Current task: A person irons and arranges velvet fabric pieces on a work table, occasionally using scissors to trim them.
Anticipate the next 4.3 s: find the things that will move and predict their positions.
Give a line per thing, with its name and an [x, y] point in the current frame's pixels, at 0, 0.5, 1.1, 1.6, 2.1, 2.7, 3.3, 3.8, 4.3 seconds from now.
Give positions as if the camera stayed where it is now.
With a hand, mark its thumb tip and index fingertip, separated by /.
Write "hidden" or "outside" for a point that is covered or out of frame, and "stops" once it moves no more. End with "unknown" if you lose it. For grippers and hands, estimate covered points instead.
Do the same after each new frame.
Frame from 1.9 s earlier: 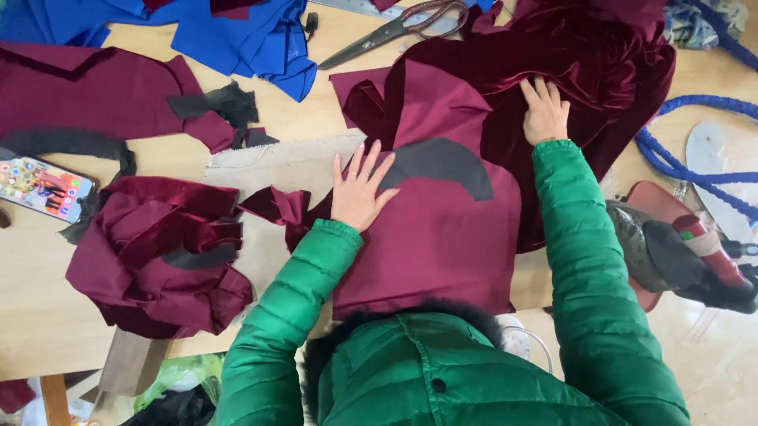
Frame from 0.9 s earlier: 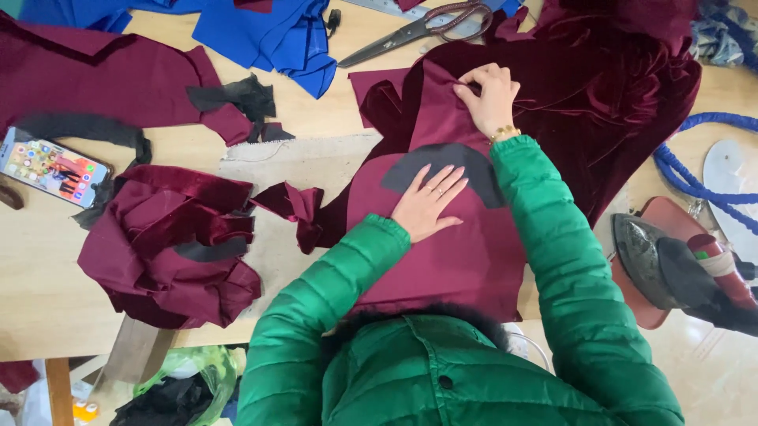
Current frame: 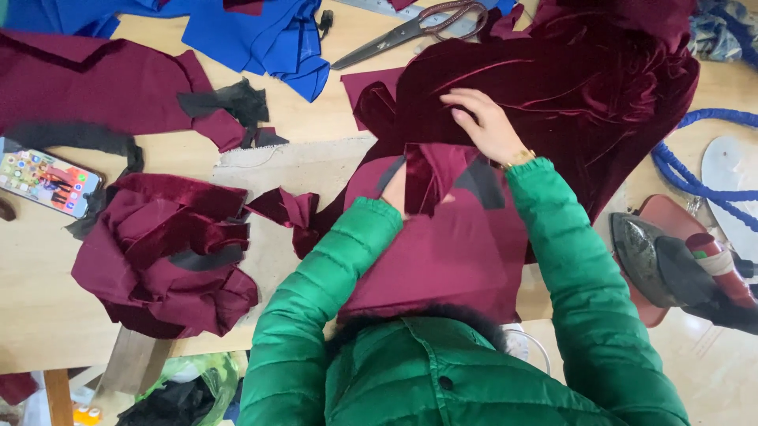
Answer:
burgundy fabric panel: [438, 237] [436, 215] [430, 220] [435, 218] stops
curved black interfacing strip: [238, 102] [238, 102] [238, 102] [238, 102] [238, 102] [357, 135] [427, 226] [441, 225] [443, 241]
left hand: [446, 176]/[449, 145] [436, 183]/[440, 145] [373, 225]/[346, 190] [408, 254]/[402, 216] [274, 149]/[254, 139] [325, 155]/[327, 152] [419, 215]/[421, 212] [451, 243]/[435, 201] [429, 250]/[428, 247]
right hand: [457, 111]/[442, 97] [501, 169]/[511, 145] [520, 205]/[541, 184] [525, 187]/[533, 184] [537, 199]/[548, 181] [472, 207]/[477, 180] [478, 210]/[483, 190] [448, 237]/[451, 235] [480, 223]/[470, 229]

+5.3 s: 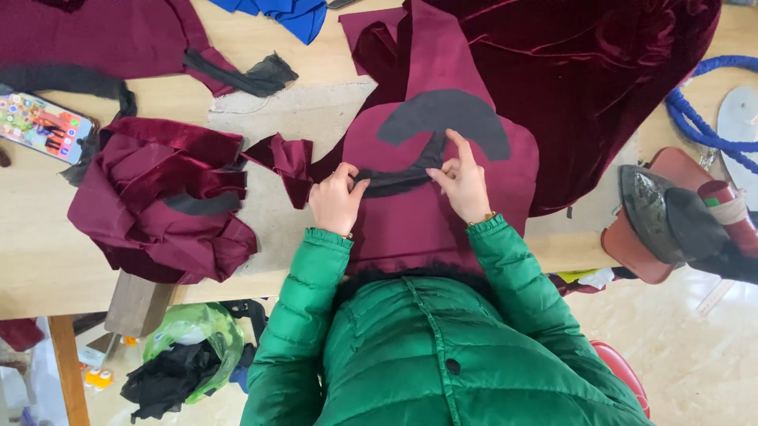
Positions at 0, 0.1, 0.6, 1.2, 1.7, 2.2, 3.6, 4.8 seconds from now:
left hand: [366, 183]/[356, 178] [366, 185]/[354, 179] [359, 189]/[348, 175] [340, 181]/[335, 173] [375, 220]/[358, 179] [371, 221]/[353, 179] [356, 205]/[353, 183] [411, 229]/[399, 189]
right hand: [431, 172]/[449, 133] [431, 172]/[449, 133] [396, 209]/[393, 177] [393, 221]/[386, 188] [393, 222]/[386, 188] [409, 210]/[410, 172] [404, 215]/[402, 179] [412, 210]/[411, 175]

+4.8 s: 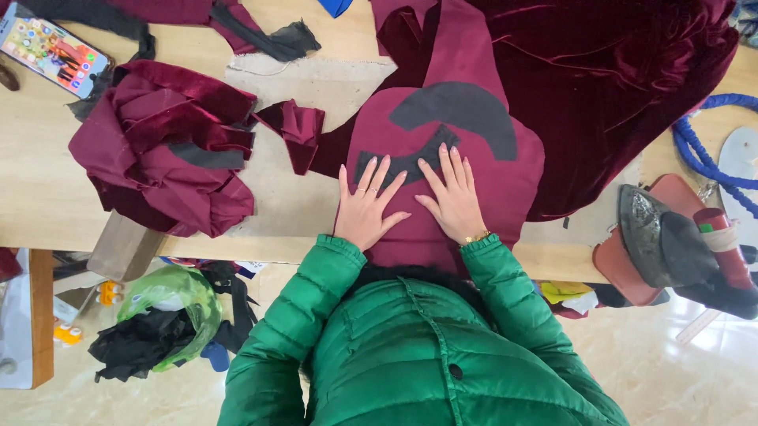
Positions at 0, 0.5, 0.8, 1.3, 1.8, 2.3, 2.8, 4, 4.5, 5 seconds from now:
curved black interfacing strip: [411, 164] [446, 161] [452, 153] [435, 154] [374, 153] [317, 145] [332, 134] [346, 132] [338, 132] [319, 136]
steam iron with red handle: [685, 246] [685, 246] [685, 245] [668, 248] [493, 218] [460, 198] [474, 194] [482, 187] [475, 176] [477, 174]
left hand: [411, 214]/[406, 172] [412, 213]/[409, 173] [409, 213]/[407, 172] [411, 213]/[408, 172] [409, 213]/[405, 174] [406, 211]/[401, 172] [405, 210]/[401, 171] [405, 210]/[398, 169] [405, 209]/[396, 169] [396, 204]/[378, 163]
right hand: [415, 196]/[419, 160] [496, 191]/[512, 155] [662, 233]/[738, 202] [661, 239]/[699, 231] [498, 209]/[517, 186] [453, 193]/[472, 173] [469, 188]/[490, 167] [481, 178]/[504, 160] [470, 163]/[493, 144] [472, 161]/[494, 141]

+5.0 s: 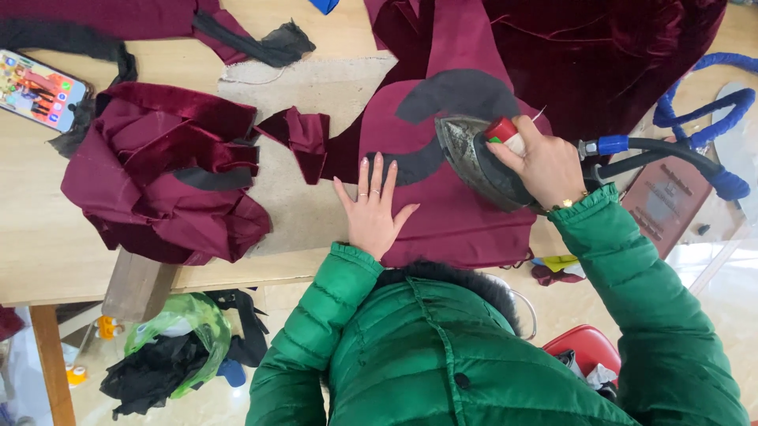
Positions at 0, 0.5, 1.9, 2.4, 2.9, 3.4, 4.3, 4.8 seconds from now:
curved black interfacing strip: [418, 163] [396, 163] stops
steam iron with red handle: [497, 161] [472, 180] [416, 175] [421, 188] [412, 173] [411, 185] [461, 159] [436, 128]
left hand: [418, 202]/[396, 162] [400, 195]/[373, 157] [340, 198]/[317, 171] [330, 197]/[304, 173] [331, 195]/[303, 172] [331, 195]/[304, 171] [399, 212]/[385, 175] [395, 208]/[381, 174]
right hand: [493, 149]/[512, 126] [469, 181]/[483, 152] [404, 178]/[417, 150] [410, 195]/[419, 168] [402, 176]/[415, 148] [398, 191]/[412, 166] [447, 167]/[464, 137] [423, 128]/[440, 103]

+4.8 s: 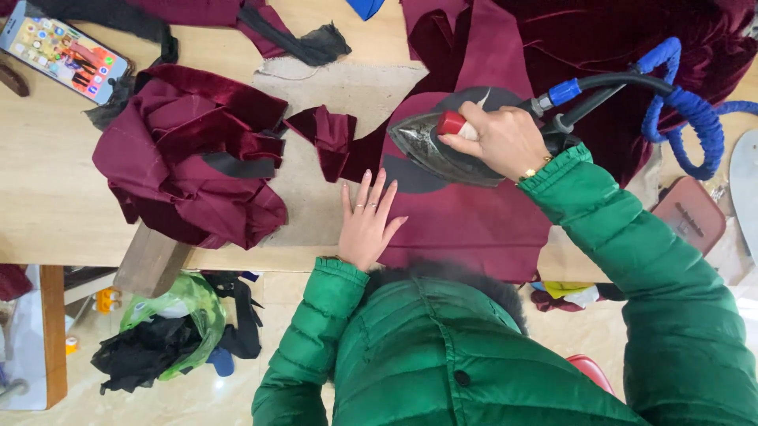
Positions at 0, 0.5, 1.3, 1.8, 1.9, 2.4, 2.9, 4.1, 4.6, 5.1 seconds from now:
burgundy fabric panel: [468, 195] [468, 195] [468, 195] [468, 195] [468, 195] [468, 195] [468, 195] [509, 124] [487, 119] [485, 124]
steam iron with red handle: [457, 144] [448, 177] [466, 203] [540, 236] [574, 243] [700, 238] [713, 231] stops
left hand: [406, 217]/[397, 182] [374, 199]/[373, 183] [357, 199]/[359, 187] [383, 201]/[377, 182] [389, 203]/[380, 180] [398, 208]/[381, 178] [394, 219]/[368, 205] [403, 205]/[393, 202] [381, 185]/[359, 161] [390, 192]/[368, 184]
right hand: [444, 143]/[464, 120] [430, 182]/[452, 160] [448, 214]/[467, 191] [530, 246]/[543, 223] [568, 244]/[581, 227] [733, 201]/[723, 220] [699, 149]/[712, 136] outside [548, 98]/[574, 68] [526, 216]/[547, 201]

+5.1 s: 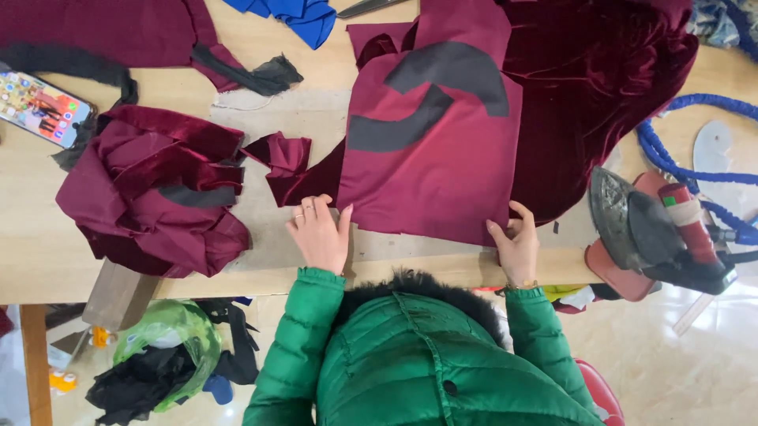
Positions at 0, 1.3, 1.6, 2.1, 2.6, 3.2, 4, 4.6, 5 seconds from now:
curved black interfacing strip: [257, 77] [257, 77] [257, 77] [257, 77] [257, 77] [329, 77] [494, 160] [510, 158] [499, 167]
left hand: [352, 208]/[330, 202] [403, 225]/[399, 207] [475, 259]/[477, 232] [490, 213]/[498, 176] [461, 194]/[467, 159] [325, 82]/[326, 71] [493, 162]/[490, 158] [494, 177]/[476, 146] [497, 173]/[492, 156]
right hand: [490, 222]/[510, 205] [524, 143]/[536, 135] [504, 124]/[514, 114] [539, 115]/[550, 101] [518, 159]/[545, 131] [502, 181]/[515, 147] [486, 188]/[545, 155] [523, 146]/[515, 152] [504, 148]/[499, 152]

